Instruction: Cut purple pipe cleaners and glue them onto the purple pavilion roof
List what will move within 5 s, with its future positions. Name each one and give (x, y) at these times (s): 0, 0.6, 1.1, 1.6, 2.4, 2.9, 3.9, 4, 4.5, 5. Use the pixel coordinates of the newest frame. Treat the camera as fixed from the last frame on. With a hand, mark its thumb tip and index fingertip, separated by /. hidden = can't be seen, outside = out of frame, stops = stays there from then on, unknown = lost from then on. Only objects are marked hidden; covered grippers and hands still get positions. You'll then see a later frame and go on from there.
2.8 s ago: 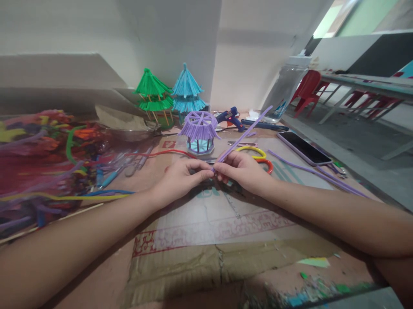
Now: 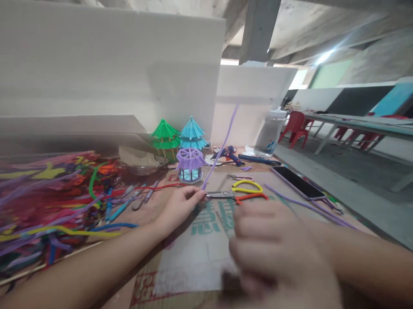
long purple pipe cleaner: (224, 146) (227, 148) (232, 143) (230, 129) (237, 137) (248, 131) (256, 147) (260, 136) (253, 141) (254, 139)
red and yellow scissors: (239, 194) (239, 194) (236, 199) (253, 191) (242, 201) (242, 202) stops
left hand: (206, 192)/(205, 201) (207, 193)/(205, 202) (207, 194)/(205, 202) (203, 189)/(204, 198) (208, 196)/(209, 203) stops
right hand: (234, 269)/(218, 255) (249, 215)/(237, 209) (252, 200)/(232, 191) (254, 203)/(245, 187) (233, 211)/(226, 196) (235, 213)/(228, 203) (253, 219)/(225, 205) (253, 220)/(225, 206) (252, 219)/(225, 204) (254, 217)/(227, 204)

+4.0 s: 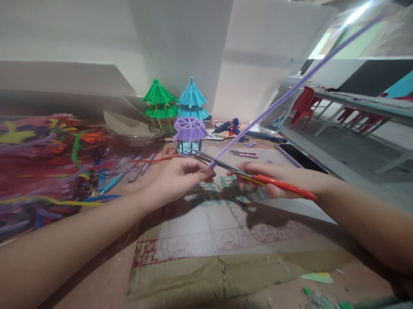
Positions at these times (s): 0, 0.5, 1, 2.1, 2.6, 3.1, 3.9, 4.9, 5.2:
long purple pipe cleaner: (287, 94) (275, 103) (278, 99) (248, 115) (245, 122) (237, 151) (237, 151) (231, 121) (226, 104)
red and yellow scissors: (254, 177) (254, 177) (254, 177) (252, 179) (252, 179) (247, 170) (236, 186) stops
short purple pipe cleaner piece: hidden hidden hidden (212, 164) (211, 163) (209, 163) (197, 156) (197, 162) (203, 164)
left hand: (214, 172)/(213, 178) (213, 172)/(213, 176) (214, 171)/(214, 176) (213, 172)/(213, 178) (213, 171)/(213, 177) (211, 170)/(210, 173) (202, 161)/(199, 161) (198, 165)/(200, 164) (208, 170)/(206, 174)
right hand: (268, 195)/(231, 179) (268, 194)/(230, 178) (271, 191)/(232, 178) (252, 193)/(230, 177) (245, 194)/(232, 180) (240, 178)/(231, 167) (236, 175)/(231, 172) (225, 147)/(227, 148) (224, 147)/(228, 144)

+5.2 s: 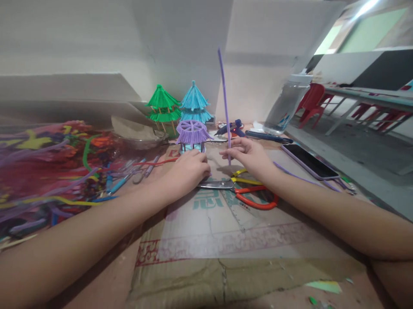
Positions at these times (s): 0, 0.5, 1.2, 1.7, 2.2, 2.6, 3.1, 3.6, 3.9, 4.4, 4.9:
long purple pipe cleaner: (226, 107) (248, 123) (248, 125) (258, 130) (240, 136) (249, 132) (245, 136) (257, 128) (250, 131) (260, 128) (252, 125)
short purple pipe cleaner piece: (205, 166) (215, 169) (215, 168) (219, 164) (219, 168) (218, 167) (219, 168) (218, 170) (218, 171) (218, 170) (216, 164)
left hand: (210, 173)/(208, 176) (214, 165)/(215, 167) (216, 167)/(216, 168) (218, 168)/(218, 161) (218, 172)/(218, 168) (218, 172)/(216, 171) (218, 172)/(217, 173) (214, 170)/(218, 177) (221, 178)/(217, 177) (221, 176)/(218, 176) (217, 169)/(217, 175)
right hand: (225, 150)/(230, 147) (220, 161)/(222, 163) (214, 169)/(217, 167) (220, 158)/(222, 161) (219, 161)/(221, 163) (219, 161)/(221, 163) (216, 165)/(221, 165) (216, 165)/(221, 165) (216, 165)/(220, 166) (215, 165)/(219, 166) (216, 167)/(216, 169)

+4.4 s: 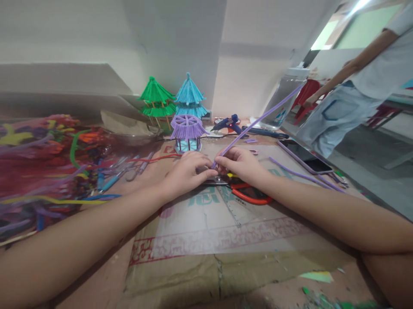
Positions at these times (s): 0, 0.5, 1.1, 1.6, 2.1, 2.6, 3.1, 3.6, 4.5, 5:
long purple pipe cleaner: (257, 121) (248, 118) (241, 111) (256, 112) (261, 111) (254, 108) (260, 108) (248, 112) (266, 109) (246, 52)
short purple pipe cleaner piece: (214, 166) (212, 160) (212, 161) (212, 166) (213, 167) (213, 168) (213, 168) (213, 168) (207, 157) (194, 133)
left hand: (217, 172)/(214, 171) (213, 164)/(213, 171) (213, 166)/(213, 172) (216, 174)/(213, 170) (217, 173)/(215, 171) (212, 163)/(210, 178) (215, 170)/(215, 177) (217, 176)/(215, 175) (209, 157)/(207, 169) (195, 138)/(193, 152)
right hand: (211, 160)/(215, 162) (212, 163)/(212, 164) (211, 164)/(215, 166) (211, 161)/(216, 165) (210, 162)/(216, 165) (211, 164)/(215, 166) (210, 164)/(214, 168) (209, 165)/(216, 167) (219, 166)/(217, 161) (246, 188)/(223, 179)

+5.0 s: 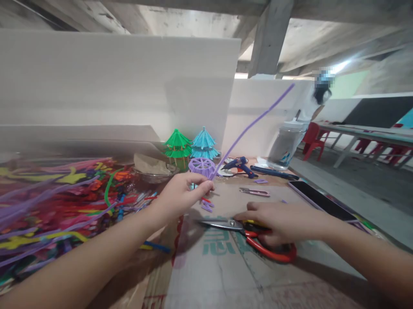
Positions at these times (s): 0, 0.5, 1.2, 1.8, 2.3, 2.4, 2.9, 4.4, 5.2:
long purple pipe cleaner: (251, 125) (231, 95) (266, 150) (269, 152) (266, 147) (264, 148) (263, 148) (224, 189) (223, 174)
red and yellow scissors: (247, 230) (256, 193) (256, 210) (256, 210) (255, 209) (255, 209) (256, 210) (241, 228) (240, 229)
short purple pipe cleaner piece: (212, 178) (202, 163) (217, 186) (217, 187) (217, 186) (217, 186) (218, 186) hidden hidden
left hand: (213, 182)/(210, 195) (203, 168)/(201, 180) (211, 195)/(216, 202) (212, 194)/(216, 202) (212, 194)/(216, 201) (211, 194)/(216, 201) (213, 194)/(214, 203) (214, 200)/(210, 205) (218, 199)/(220, 205)
right hand: (263, 235)/(237, 222) (247, 200)/(239, 191) (243, 217)/(237, 204) (243, 217)/(236, 203) (244, 221)/(236, 204) (244, 222)/(236, 205) (248, 220)/(237, 206) (240, 219)/(232, 215) (231, 204)/(224, 200)

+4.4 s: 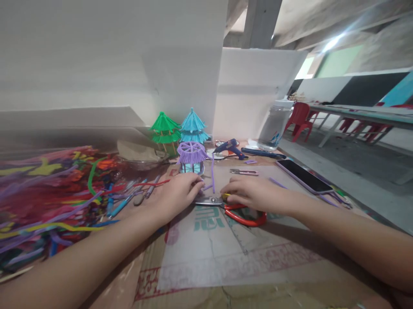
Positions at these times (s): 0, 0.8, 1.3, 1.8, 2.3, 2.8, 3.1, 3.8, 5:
long purple pipe cleaner: (213, 172) (212, 157) (210, 143) (245, 149) (231, 148) (233, 149) (231, 152) (230, 154) (236, 148)
left hand: (203, 183)/(200, 188) (207, 182)/(209, 187) (212, 191)/(216, 194) (211, 188)/(216, 187) (214, 193)/(216, 195) (211, 186)/(211, 182) (212, 187)/(213, 186) (201, 181)/(203, 179) (214, 189)/(211, 189)
right hand: (228, 198)/(221, 195) (219, 185)/(213, 182) (218, 180)/(217, 178) (215, 185)/(216, 185) (214, 187)/(217, 187) (215, 184)/(218, 185) (215, 184)/(217, 185) (212, 193)/(213, 193) (216, 184)/(217, 185)

